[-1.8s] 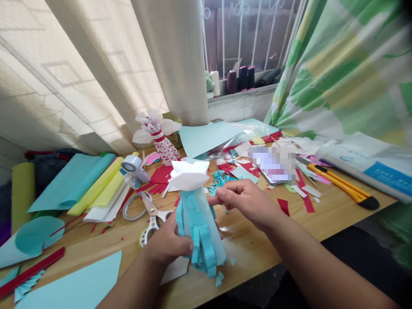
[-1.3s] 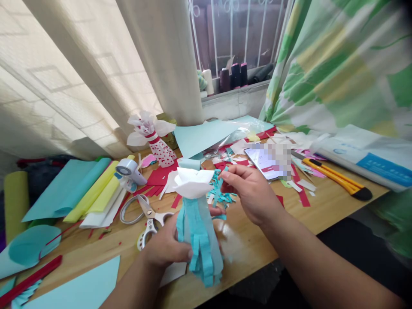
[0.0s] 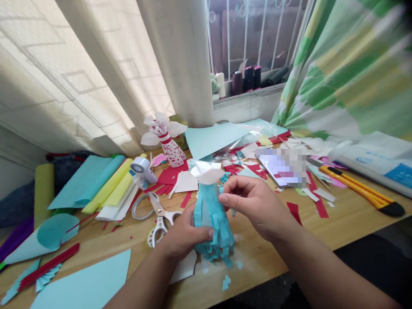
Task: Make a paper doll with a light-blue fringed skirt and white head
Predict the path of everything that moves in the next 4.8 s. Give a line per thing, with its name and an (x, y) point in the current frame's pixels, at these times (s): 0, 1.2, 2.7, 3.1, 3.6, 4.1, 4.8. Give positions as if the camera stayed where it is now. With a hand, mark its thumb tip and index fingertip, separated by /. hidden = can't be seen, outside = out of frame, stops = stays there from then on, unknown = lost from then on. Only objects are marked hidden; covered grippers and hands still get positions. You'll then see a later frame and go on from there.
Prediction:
paper doll with light-blue fringed skirt and white top: (211, 211) (212, 211) (225, 192) (252, 174) (242, 176) (244, 176) (233, 179)
left hand: (218, 234)/(220, 205) (219, 240)/(222, 208) (221, 213)/(231, 198) (199, 187)/(196, 183) (229, 182)/(228, 181) (239, 180)/(233, 181) (228, 182)/(225, 189)
right hand: (218, 197)/(226, 199) (216, 197)/(228, 186) (223, 201)/(227, 165) (251, 192)/(250, 159) (237, 187)/(238, 155) (240, 184)/(240, 154) (233, 185)/(233, 158)

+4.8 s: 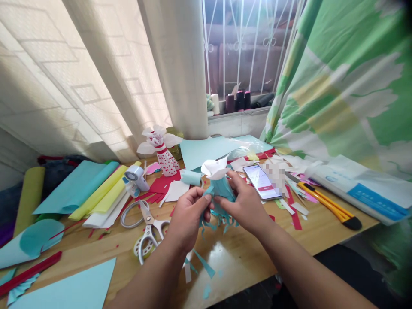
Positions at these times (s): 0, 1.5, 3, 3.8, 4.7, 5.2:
paper doll with light-blue fringed skirt and white top: (218, 191) (228, 190) (226, 200) (217, 195) (195, 186) (193, 186)
left hand: (213, 193)/(210, 200) (224, 214)/(225, 224) (214, 221)/(211, 213) (205, 202)/(211, 207) (185, 197)/(187, 189) (185, 199)/(188, 183)
right hand: (218, 197)/(218, 172) (224, 192)/(228, 170) (234, 186)/(223, 172) (200, 197)/(194, 180) (201, 199)/(203, 182) (199, 206)/(202, 202)

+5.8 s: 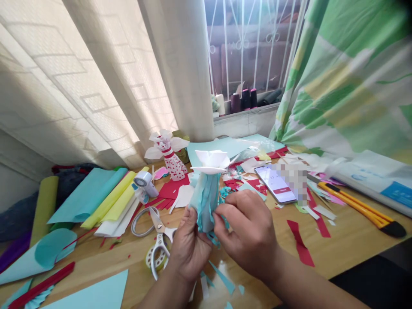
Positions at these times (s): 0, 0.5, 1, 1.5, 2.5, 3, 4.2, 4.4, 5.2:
paper doll with light-blue fringed skirt and white top: (207, 192) (185, 179) (173, 173) (180, 177) (185, 177) (192, 185) (198, 190) (200, 192) (209, 196)
crinkled light-blue paper strip: hidden hidden (236, 222) (251, 222) (247, 229) (245, 231) (214, 217) (211, 227) (212, 224)
left hand: (199, 204)/(200, 190) (177, 202)/(182, 186) (166, 201)/(167, 184) (172, 202)/(174, 187) (176, 204)/(179, 187) (182, 206)/(183, 190) (188, 207)/(191, 200) (190, 208)/(192, 199) (197, 211)/(199, 202)
right hand: (221, 211)/(218, 218) (250, 189)/(246, 190) (244, 221)/(235, 224) (243, 203)/(245, 204) (266, 224)/(265, 229) (256, 217)/(246, 226) (220, 211)/(221, 209) (214, 208)/(222, 212) (215, 205)/(222, 208)

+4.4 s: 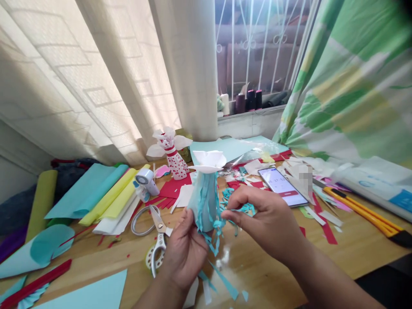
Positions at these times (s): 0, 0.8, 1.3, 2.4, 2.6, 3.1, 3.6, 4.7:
paper doll with light-blue fringed skirt and white top: (205, 192) (214, 197) (217, 199) (222, 207) (222, 208) (221, 207) (222, 207) (205, 190)
left hand: (194, 209)/(196, 200) (201, 212)/(204, 203) (203, 213)/(205, 205) (209, 217)/(211, 208) (210, 218)/(212, 209) (210, 218)/(210, 201) (210, 218)/(210, 203) (195, 208)/(197, 201)
right hand: (222, 211)/(230, 215) (223, 207)/(231, 211) (225, 206)/(241, 213) (230, 201)/(238, 166) (232, 201)/(238, 157) (225, 206)/(233, 162) (231, 194)/(233, 164) (229, 207)/(230, 204)

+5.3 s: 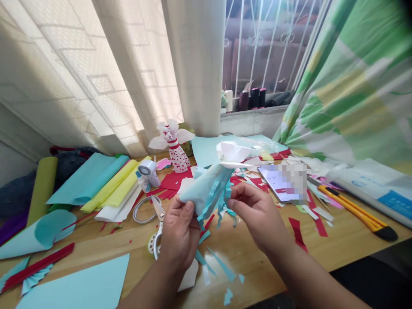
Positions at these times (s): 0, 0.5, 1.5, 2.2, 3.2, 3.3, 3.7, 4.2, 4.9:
paper doll with light-blue fringed skirt and white top: (211, 181) (209, 179) (206, 178) (207, 179) (208, 179) (209, 179) (208, 176) (233, 167) (221, 174)
left hand: (195, 201)/(192, 195) (195, 198)/(191, 195) (192, 195)/(191, 197) (194, 198)/(191, 197) (198, 193)/(195, 191) (198, 194)/(195, 190) (197, 193)/(194, 191) (218, 183)/(217, 182) (208, 187)/(202, 186)
right hand: (227, 199)/(228, 199) (228, 206)/(230, 195) (226, 204)/(227, 207) (221, 203)/(222, 208) (217, 206)/(217, 206) (222, 205)/(217, 208) (242, 216)/(233, 227) (254, 194)/(252, 205) (248, 209)/(247, 212)

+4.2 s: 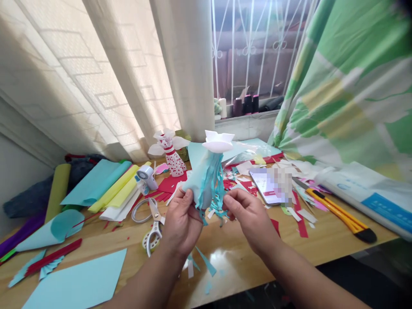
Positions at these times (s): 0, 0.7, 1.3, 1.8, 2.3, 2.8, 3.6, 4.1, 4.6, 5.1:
paper doll with light-blue fringed skirt and white top: (208, 173) (202, 179) (198, 178) (197, 177) (200, 180) (201, 179) (198, 178) (198, 179) (201, 181) (218, 200)
left hand: (194, 187)/(194, 186) (189, 191)/(185, 190) (186, 191)/(184, 189) (183, 192)/(182, 184) (187, 193)/(184, 191) (188, 193)/(186, 191) (186, 194)/(186, 185) (186, 192)/(186, 183) (185, 194)/(185, 188) (204, 203)/(205, 189)
right hand: (224, 197)/(225, 206) (223, 210)/(222, 212) (218, 231)/(216, 229) (213, 245)/(205, 253) (209, 215)/(208, 223) (205, 216)/(209, 222) (207, 240)/(202, 243) (209, 216)/(211, 218) (208, 236)/(208, 238) (233, 209)/(229, 178)

